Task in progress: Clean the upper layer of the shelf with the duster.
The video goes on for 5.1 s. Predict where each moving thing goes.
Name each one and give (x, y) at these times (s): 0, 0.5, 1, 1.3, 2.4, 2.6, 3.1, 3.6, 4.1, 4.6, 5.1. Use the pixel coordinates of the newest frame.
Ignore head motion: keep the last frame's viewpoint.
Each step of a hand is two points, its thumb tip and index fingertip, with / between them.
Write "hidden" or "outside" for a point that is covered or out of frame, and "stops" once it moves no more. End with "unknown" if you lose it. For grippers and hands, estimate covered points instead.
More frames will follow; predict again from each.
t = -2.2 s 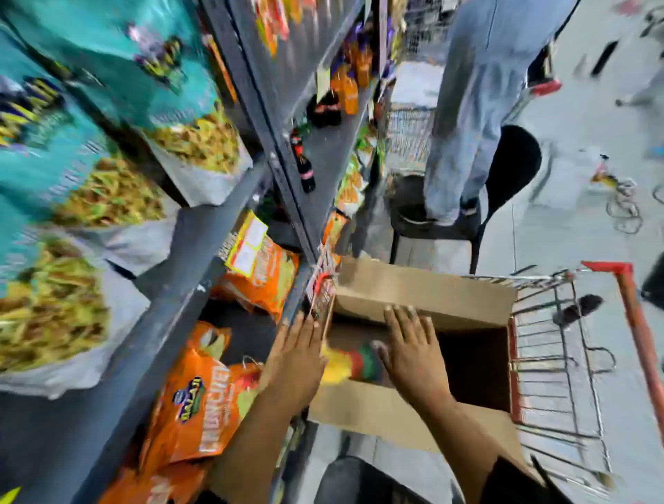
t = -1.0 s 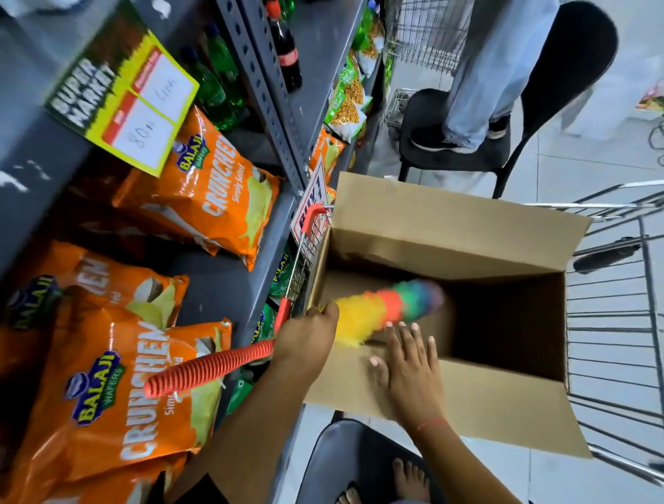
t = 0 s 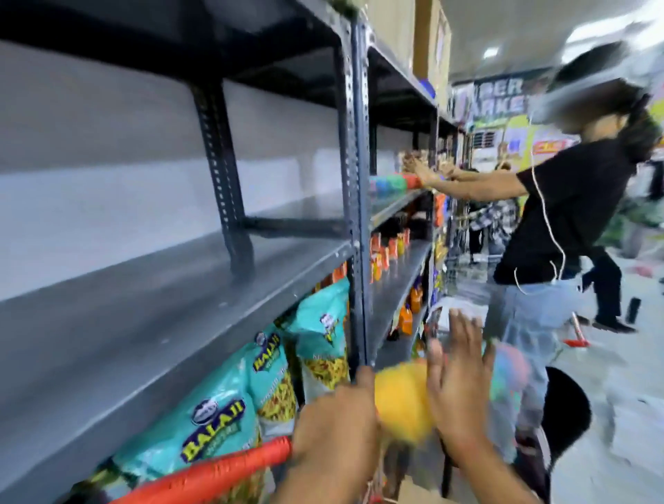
rainbow duster with red handle: (394, 401) (204, 280) (144, 299) (128, 281) outside outside hidden hidden hidden hidden hidden
left hand: (367, 406)/(367, 374) (186, 289)/(149, 294) (111, 339)/(80, 344) (99, 293)/(73, 305) outside outside unknown
right hand: (438, 338)/(455, 313) (304, 235)/(326, 214) (251, 237)/(287, 208) (257, 237)/(287, 209) (255, 244)/(276, 218) (143, 268)/(189, 219) (23, 326)/(121, 251) (39, 325)/(122, 249) outside unknown

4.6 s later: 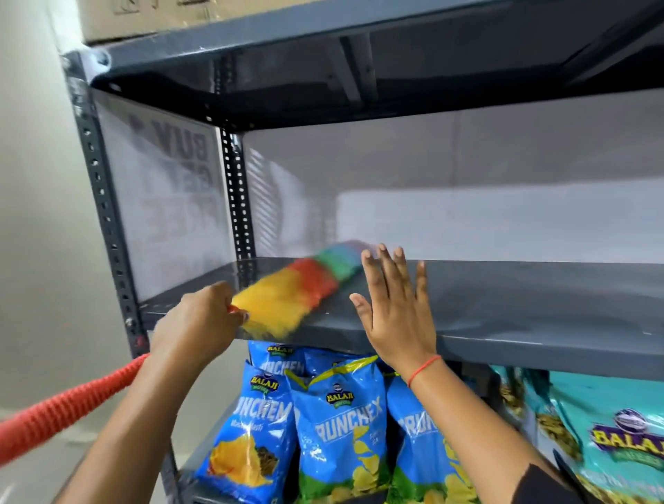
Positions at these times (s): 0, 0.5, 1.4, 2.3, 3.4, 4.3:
rainbow duster with red handle: (265, 303) (223, 309) (127, 317) (301, 317) (530, 281) outside
left hand: (244, 305)/(223, 314) (197, 316)/(178, 324) (116, 325)/(91, 335) (272, 322)/(254, 316) (513, 279)/(499, 272) (645, 300)/(626, 293)
right hand: (355, 291)/(371, 252) (334, 294)/(353, 256) (337, 292)/(357, 261) (397, 285)/(416, 259) (610, 284)/outside outside

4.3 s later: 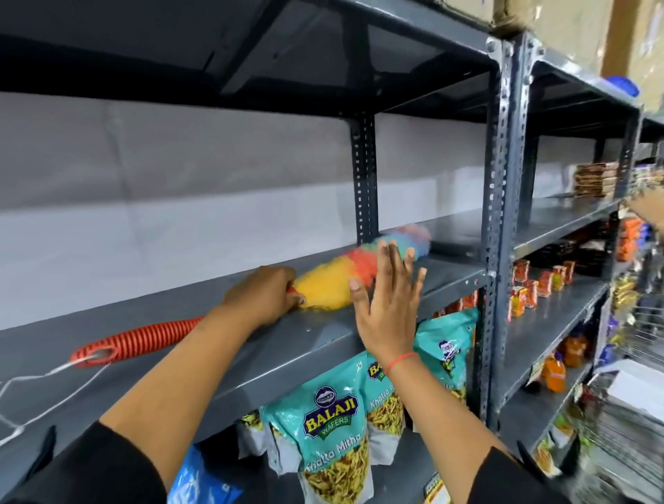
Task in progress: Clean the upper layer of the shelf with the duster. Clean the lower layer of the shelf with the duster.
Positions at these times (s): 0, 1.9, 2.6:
rainbow duster with red handle: (317, 288) outside outside
left hand: (303, 296)/(291, 294) outside outside
right hand: (354, 272)/(384, 239) outside outside

